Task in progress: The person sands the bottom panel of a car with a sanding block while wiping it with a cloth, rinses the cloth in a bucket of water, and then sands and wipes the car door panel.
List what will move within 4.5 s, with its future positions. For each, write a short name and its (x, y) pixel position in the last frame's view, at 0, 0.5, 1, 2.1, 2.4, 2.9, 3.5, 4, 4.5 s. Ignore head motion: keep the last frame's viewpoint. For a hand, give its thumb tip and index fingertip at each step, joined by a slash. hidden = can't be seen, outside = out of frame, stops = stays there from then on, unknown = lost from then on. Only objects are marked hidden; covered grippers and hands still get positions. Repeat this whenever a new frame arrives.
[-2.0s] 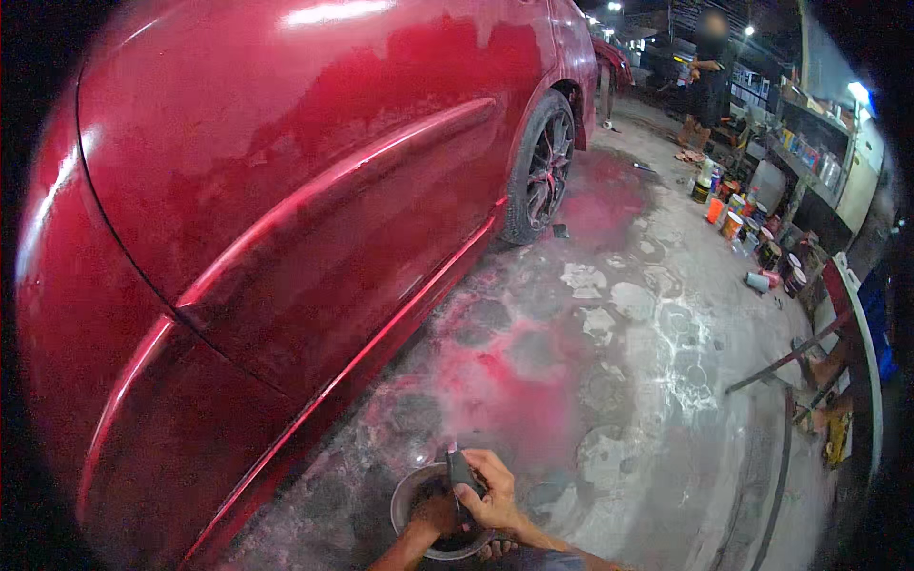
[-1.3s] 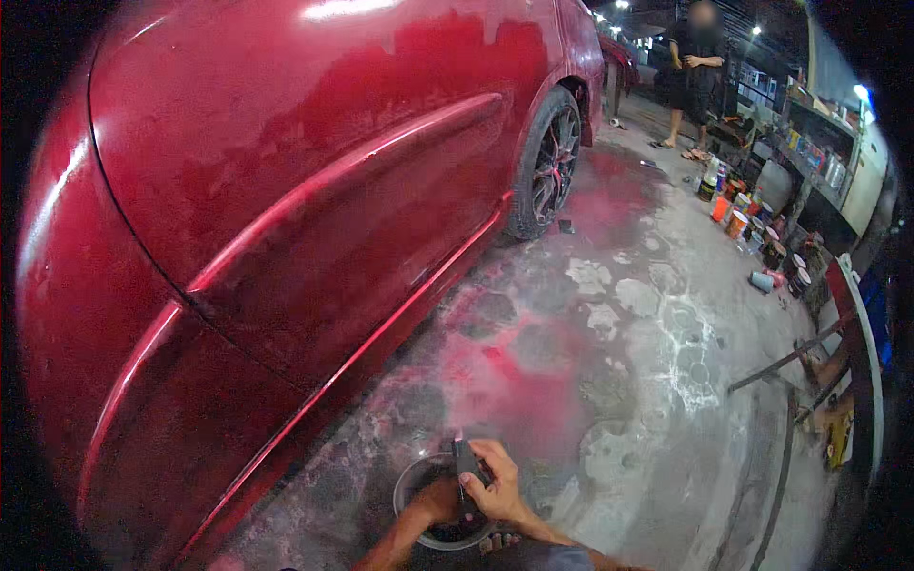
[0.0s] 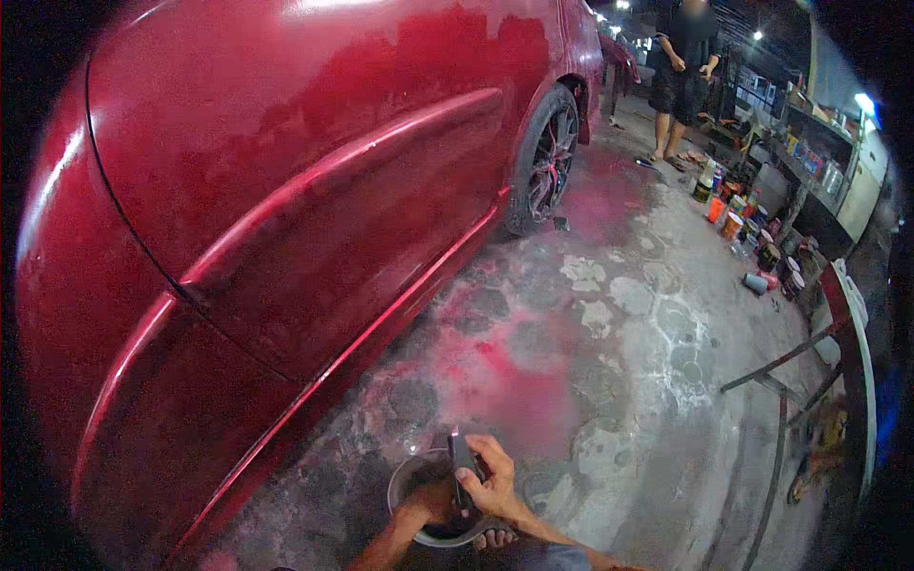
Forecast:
pink sanding block with dark sandpaper: (461, 461) (471, 462) (444, 477) (449, 477) (453, 478) (450, 473) (437, 472) (465, 491) hidden
left hand: (466, 512)/(462, 484) (463, 510)/(464, 487) (451, 506)/(449, 488) (459, 503)/(454, 476) (456, 503)/(452, 477) (450, 498)/(450, 473) (445, 528)/(457, 506) (477, 500)/(479, 488) (471, 506)/(473, 495)
right hand: (460, 469)/(466, 442) (465, 465)/(471, 439) (443, 492)/(444, 457) (445, 487)/(446, 458) (450, 485)/(449, 457) (445, 487)/(445, 459) (436, 485)/(437, 461) (430, 493)/(432, 481) (446, 491)/(446, 487)

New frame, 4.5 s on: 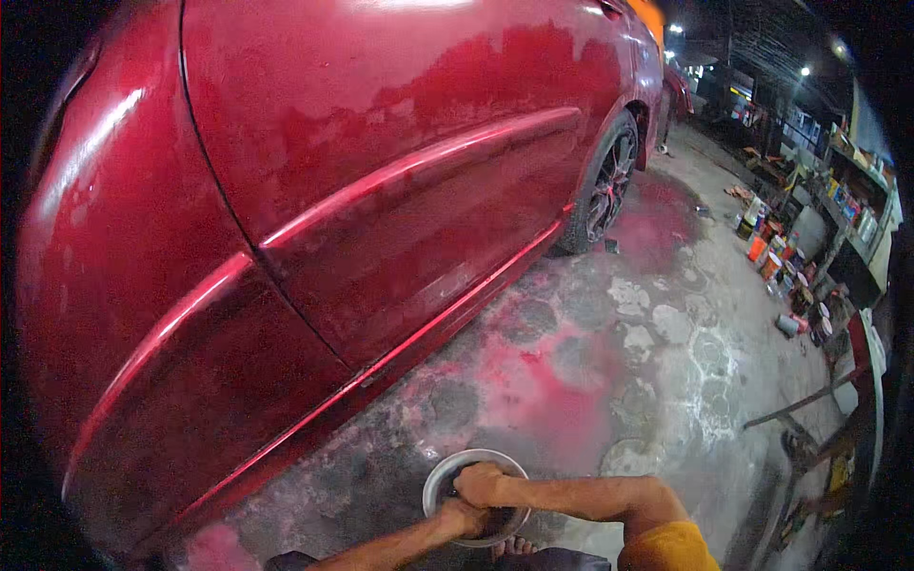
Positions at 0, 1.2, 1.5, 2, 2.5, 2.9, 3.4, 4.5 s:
pink sanding block with dark sandpaper: hidden (480, 498) (489, 498) (476, 487) (462, 473) (476, 475) (477, 476) (472, 485)
left hand: (491, 512)/(494, 501) (487, 522)/(489, 513) (492, 521)/(486, 508) (485, 530)/(487, 518) (488, 531)/(495, 518) (496, 515)/(498, 505) (475, 509)/(465, 500) (463, 517)/(470, 499)
right hand: (473, 494)/(473, 490) (459, 487)/(463, 485) (454, 488)/(459, 487) (456, 490)/(460, 485) (458, 487)/(459, 476) (477, 484)/(471, 471) (478, 482)/(474, 474) (475, 493)/(474, 473)

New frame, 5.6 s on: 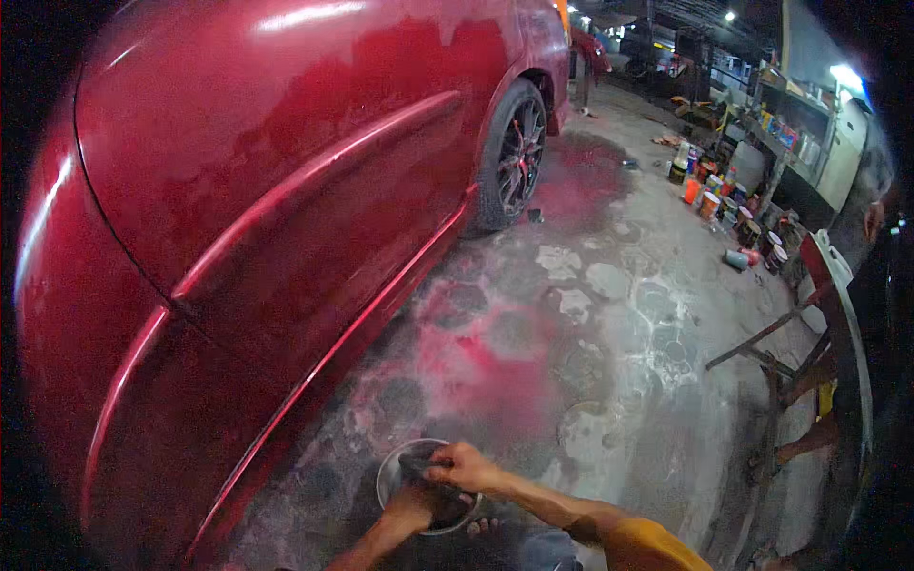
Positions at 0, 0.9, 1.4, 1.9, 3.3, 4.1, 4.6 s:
pink sanding block with dark sandpaper: (424, 470) (484, 413) (455, 452) (440, 472) (426, 474) stops
right hand: (425, 475)/(430, 469) (500, 391)/(475, 403) (463, 435)/(450, 437) (445, 458)/(435, 458) (432, 464)/(421, 458) (434, 455)/(422, 451) (428, 456)/(421, 453)

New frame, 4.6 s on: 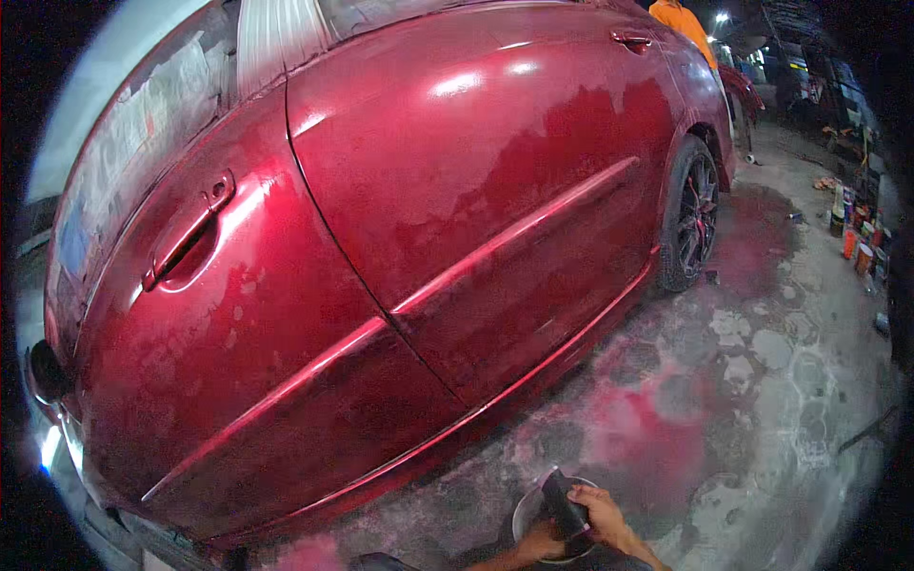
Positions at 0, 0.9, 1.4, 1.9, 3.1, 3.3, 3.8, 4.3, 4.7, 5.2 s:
pink sanding block with dark sandpaper: (566, 507) (620, 480) (629, 476) (619, 473) (610, 481) (596, 491) (580, 504) (578, 506) (579, 505) (599, 495)
left hand: (579, 541)/(576, 519) (587, 528)/(577, 524) (588, 520)/(592, 518) (590, 528)/(581, 518) (590, 531)/(585, 521) (579, 541)/(575, 527) (582, 545)/(576, 522) (566, 537)/(567, 514) (567, 527)/(573, 506) (566, 535)/(565, 520)
right hand: (570, 494)/(564, 492) (647, 466)/(605, 468) (651, 460)/(613, 462) (644, 458)/(618, 459) (629, 466)/(604, 470) (618, 477)/(593, 477) (597, 493)/(581, 483) (595, 492)/(584, 484) (598, 492)/(584, 486) (618, 479)/(595, 475)

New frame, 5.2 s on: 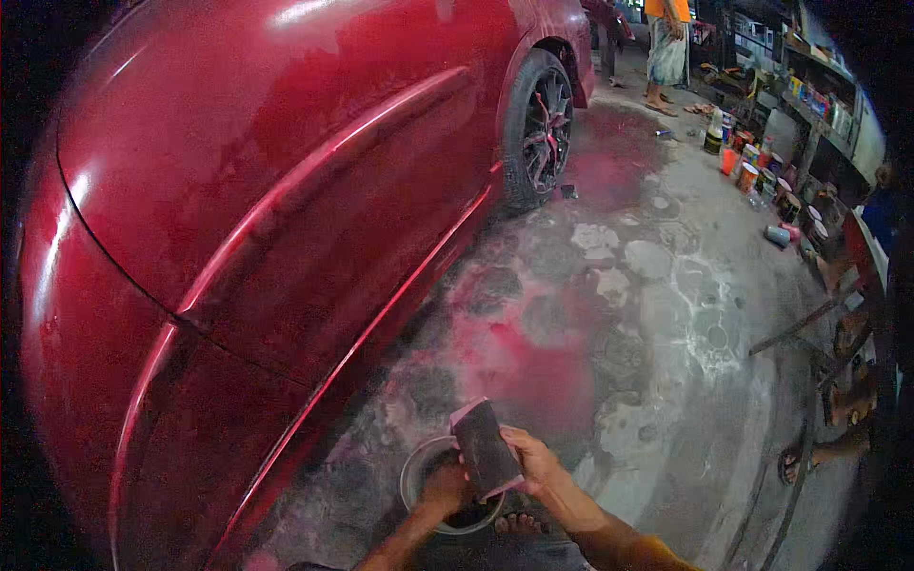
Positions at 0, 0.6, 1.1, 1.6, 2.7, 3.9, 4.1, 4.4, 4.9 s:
pink sanding block with dark sandpaper: (486, 450) (497, 439) (479, 453) (489, 446) (513, 430) (530, 415) stops
wet brownish cloth: hidden hidden hidden hidden (472, 495) (474, 490) (466, 487) (476, 476) (465, 486)
left hand: (472, 489)/(465, 473) (474, 472)/(471, 458) (464, 476)/(464, 463) (475, 475)/(468, 467) (472, 474)/(482, 474) (481, 476)/(484, 463) (478, 461)/(479, 452) (477, 480)/(475, 468) (472, 468)/(471, 462)
right hand: (500, 429)/(474, 427) (515, 418)/(480, 423) (495, 437)/(462, 446) (503, 426)/(477, 429) (532, 411)/(493, 412) (554, 391)/(514, 394) stops

